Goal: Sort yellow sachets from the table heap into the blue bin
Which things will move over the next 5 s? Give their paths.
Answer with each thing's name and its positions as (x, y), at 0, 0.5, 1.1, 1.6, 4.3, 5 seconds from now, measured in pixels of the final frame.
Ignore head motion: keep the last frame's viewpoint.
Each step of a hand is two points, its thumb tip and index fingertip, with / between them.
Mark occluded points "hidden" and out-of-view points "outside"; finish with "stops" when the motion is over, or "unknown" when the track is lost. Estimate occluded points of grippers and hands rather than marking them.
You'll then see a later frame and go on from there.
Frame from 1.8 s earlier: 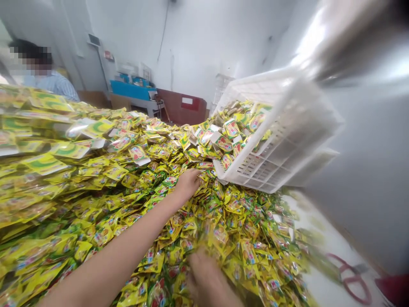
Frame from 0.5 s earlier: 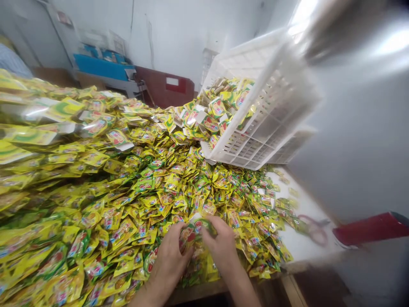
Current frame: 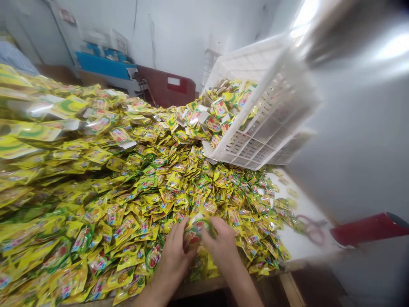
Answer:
small yellow carton: (193, 234) (185, 240) (185, 250) (183, 251) hidden hidden
left hand: (191, 241)/(188, 219) (188, 246)/(190, 231) (183, 247)/(187, 240) (180, 248)/(187, 241) (188, 163)/(182, 168) (209, 189)/(203, 170)
right hand: (204, 228)/(202, 229) (187, 243)/(185, 243) (186, 246)/(186, 238) (186, 245)/(187, 242) (197, 177)/(204, 171) (215, 194)/(220, 181)

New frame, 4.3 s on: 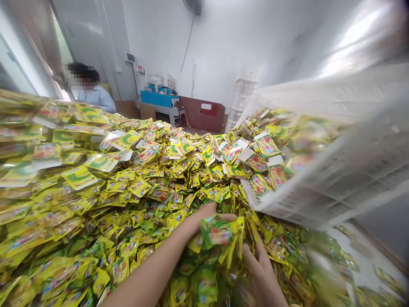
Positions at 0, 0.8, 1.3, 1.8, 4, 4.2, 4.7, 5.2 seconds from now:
white plastic crate: (326, 155) (326, 155) (326, 155) (326, 155) (267, 118) (259, 117) (273, 120) (287, 132)
left hand: (230, 211)/(221, 214) (267, 271)/(255, 234) (216, 227)/(208, 209) (238, 212)/(235, 208) (309, 149)/(317, 131) (305, 144)/(317, 133) unknown
right hand: (246, 242)/(250, 225) (270, 271)/(275, 247) (244, 277)/(245, 248) (301, 284)/(294, 261) unknown

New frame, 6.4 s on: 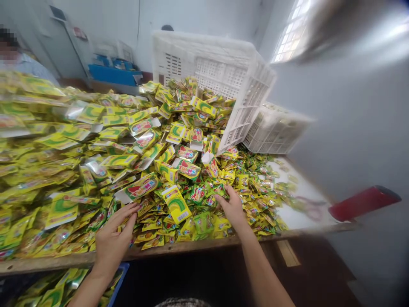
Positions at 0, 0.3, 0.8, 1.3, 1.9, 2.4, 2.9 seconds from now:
small yellow carton: (176, 204) (176, 204) (176, 204) (176, 204) (176, 204) (175, 204) (177, 221)
bunch of green and yellow sachets: hidden hidden (190, 232) (180, 234) (182, 241) (190, 226) (197, 200)
left hand: (138, 215)/(140, 209) (158, 226)/(162, 218) (183, 226)/(182, 225) (180, 232)/(178, 225) (176, 240)/(177, 239) (175, 209)/(170, 210) (183, 227)/(172, 225)
right hand: (217, 195)/(219, 192) (218, 209)/(218, 211) (191, 229)/(195, 229) (181, 227)/(184, 224) (176, 251)/(182, 245) (190, 221)/(191, 225) (193, 202)/(194, 201)

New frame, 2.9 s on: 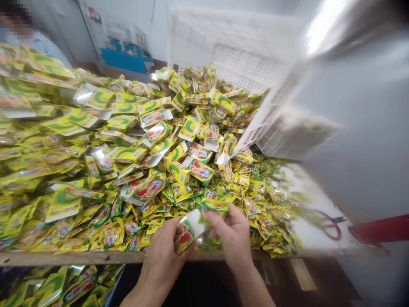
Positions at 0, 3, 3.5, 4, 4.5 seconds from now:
small yellow carton: (150, 188) (150, 188) (150, 188) (145, 198) (135, 279)
bunch of green and yellow sachets: hidden (211, 211) (188, 232) (194, 236) (201, 241)
left hand: (194, 238)/(182, 234) (144, 246)/(144, 240) (183, 235)/(185, 225) (152, 217)/(147, 204) (149, 260)/(150, 243)
right hand: (210, 214)/(211, 211) (207, 211)/(213, 209) (188, 230)/(195, 222) unknown

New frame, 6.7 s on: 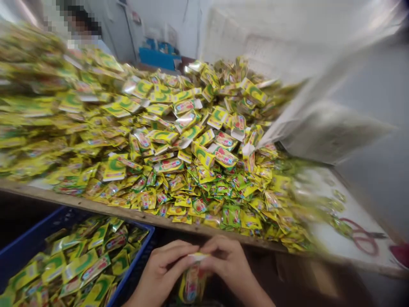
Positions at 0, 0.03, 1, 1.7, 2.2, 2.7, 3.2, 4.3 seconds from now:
small yellow carton: (203, 156) (203, 156) (203, 156) (203, 156) (203, 156) (203, 156) (194, 177) (201, 263)
bunch of green and yellow sachets: hidden hidden (231, 215) (200, 212) (208, 214) (222, 209) (238, 201) (203, 238)
left hand: (194, 262)/(200, 252) (194, 265)/(201, 252) (173, 223)/(176, 217) (201, 215)/(203, 214) (201, 215)/(203, 209) (201, 176)/(198, 170) (198, 178)/(193, 165) (205, 256)/(208, 245)
right hand: (200, 260)/(202, 256) (200, 262)/(203, 256) (229, 215)/(233, 206) (206, 223)/(202, 208) (212, 209)/(220, 212) (223, 210)/(223, 217) (235, 200)/(232, 197) (205, 246)/(202, 237)

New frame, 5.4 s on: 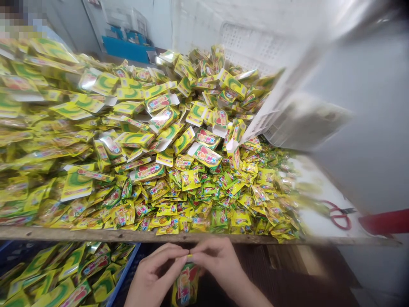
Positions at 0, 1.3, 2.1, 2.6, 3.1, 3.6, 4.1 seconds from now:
small yellow carton: (165, 158) (165, 158) (165, 158) (165, 158) (165, 158) (167, 169) (196, 269)
bunch of green and yellow sachets: hidden (217, 222) (202, 215) (210, 222) (203, 218) (220, 215) (197, 242)
left hand: (185, 262)/(188, 255) (169, 230)/(168, 227) (198, 215)/(198, 212) (197, 214)/(198, 220) (192, 205)/(196, 205) (168, 178)/(169, 167) (197, 268)/(198, 243)
right hand: (191, 259)/(191, 257) (217, 223)/(215, 208) (207, 210)/(210, 215) (212, 213)/(208, 214) (205, 216)/(206, 214) (222, 214)/(218, 210) (203, 247)/(197, 241)

